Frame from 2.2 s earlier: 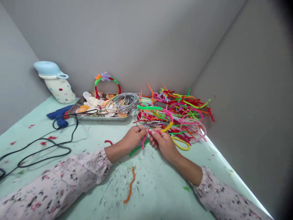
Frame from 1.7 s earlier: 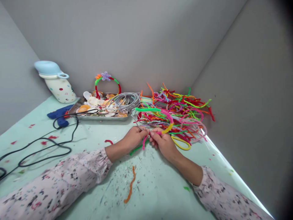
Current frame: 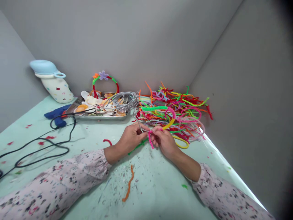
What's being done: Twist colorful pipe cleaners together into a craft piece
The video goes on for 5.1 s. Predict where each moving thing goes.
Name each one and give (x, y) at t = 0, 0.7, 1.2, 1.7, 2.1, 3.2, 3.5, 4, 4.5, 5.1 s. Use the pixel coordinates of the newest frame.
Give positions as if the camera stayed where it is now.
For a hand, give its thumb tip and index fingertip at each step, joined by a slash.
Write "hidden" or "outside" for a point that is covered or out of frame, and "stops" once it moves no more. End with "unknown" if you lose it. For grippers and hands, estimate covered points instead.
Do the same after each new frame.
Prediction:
headband wrapped in green, pink and yellow pipe cleaners: (172, 111) (172, 114) (171, 114) (171, 114) (169, 120) (168, 118) (168, 118) (169, 118) (170, 118) (167, 120)
left hand: (149, 134)/(149, 131) (150, 133)/(149, 132) (151, 133)/(148, 132) (150, 131)/(147, 132) (149, 131)/(146, 133) (145, 131)/(143, 138) (145, 131)/(143, 138) (146, 131)/(143, 137) (148, 128)/(144, 137) (146, 130)/(144, 138)
right hand: (153, 130)/(153, 135) (152, 129)/(152, 136) (151, 130)/(151, 136) (151, 129)/(152, 135) (150, 131)/(151, 136) (151, 131)/(151, 139) stops

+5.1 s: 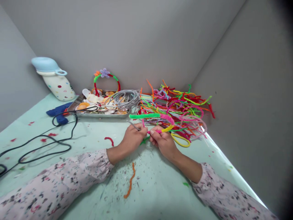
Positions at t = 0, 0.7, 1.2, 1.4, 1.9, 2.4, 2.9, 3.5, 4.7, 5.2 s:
headband wrapped in green, pink and yellow pipe cleaners: (168, 119) (176, 113) (176, 114) (176, 114) (175, 114) (176, 116) (178, 113) (176, 113) (174, 112) (169, 111)
left hand: (148, 128)/(145, 137) (151, 131)/(149, 127) (151, 130)/(150, 128) (151, 130)/(150, 128) (150, 130)/(149, 129) (149, 129)/(148, 130) (149, 128)/(148, 128) (150, 129)/(148, 133) (150, 127)/(145, 135) (150, 129)/(147, 137)

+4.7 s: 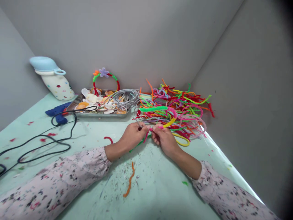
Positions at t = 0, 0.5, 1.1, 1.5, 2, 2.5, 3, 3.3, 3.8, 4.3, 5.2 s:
left hand: (150, 126)/(145, 134) (150, 128)/(146, 135) (150, 126)/(145, 134) (150, 126)/(144, 134) (149, 128)/(144, 135) (149, 128)/(145, 136) (150, 128)/(147, 136) (152, 128)/(147, 135) (151, 130)/(147, 136) (147, 132)/(149, 129) (148, 131)/(147, 129)

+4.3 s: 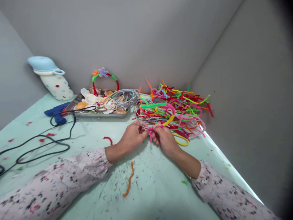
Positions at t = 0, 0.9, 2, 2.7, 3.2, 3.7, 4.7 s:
headband wrapped in green, pink and yellow pipe cleaners: (172, 108) (171, 108) (168, 126) (168, 114) (165, 116) (167, 116) (173, 110)
left hand: (147, 132)/(148, 129) (148, 131)/(147, 129) (148, 129)/(145, 132) (147, 128)/(144, 132) (145, 128)/(143, 133) (146, 127)/(144, 134) (146, 126)/(145, 126)

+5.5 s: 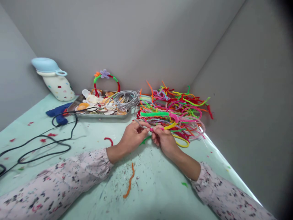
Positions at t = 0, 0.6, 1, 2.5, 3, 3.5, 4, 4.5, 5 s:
headband wrapped in green, pink and yellow pipe cleaners: (174, 117) (173, 115) (174, 115) (172, 116) (171, 116) (169, 114) (171, 114) (169, 114) (173, 112)
left hand: (148, 129)/(150, 127) (149, 128)/(149, 128) (149, 128)/(149, 127) (149, 129)/(147, 132) (148, 130)/(145, 135) (148, 131)/(144, 135) (150, 130)/(145, 135) (147, 131)/(142, 136) (152, 128)/(147, 135)

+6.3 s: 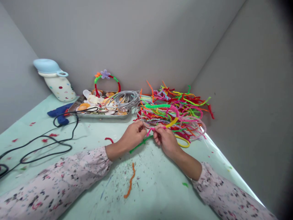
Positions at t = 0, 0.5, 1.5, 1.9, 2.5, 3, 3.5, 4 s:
headband wrapped in green, pink and yellow pipe cleaners: (175, 110) (175, 110) (174, 109) (174, 110) (173, 112) (174, 114) (171, 114) (168, 115)
left hand: (145, 131)/(150, 129) (149, 131)/(151, 129) (150, 132)/(150, 131) (152, 132)/(149, 131) (152, 131)/(147, 131) (151, 128)/(148, 130) (148, 128)/(146, 133) (147, 128)/(143, 133)
right hand: (156, 128)/(155, 133) (155, 128)/(156, 132) (156, 130)/(155, 133) (154, 129)/(155, 134) (153, 128)/(154, 136) (154, 128)/(155, 136) (153, 128)/(153, 137) (152, 128)/(152, 139)

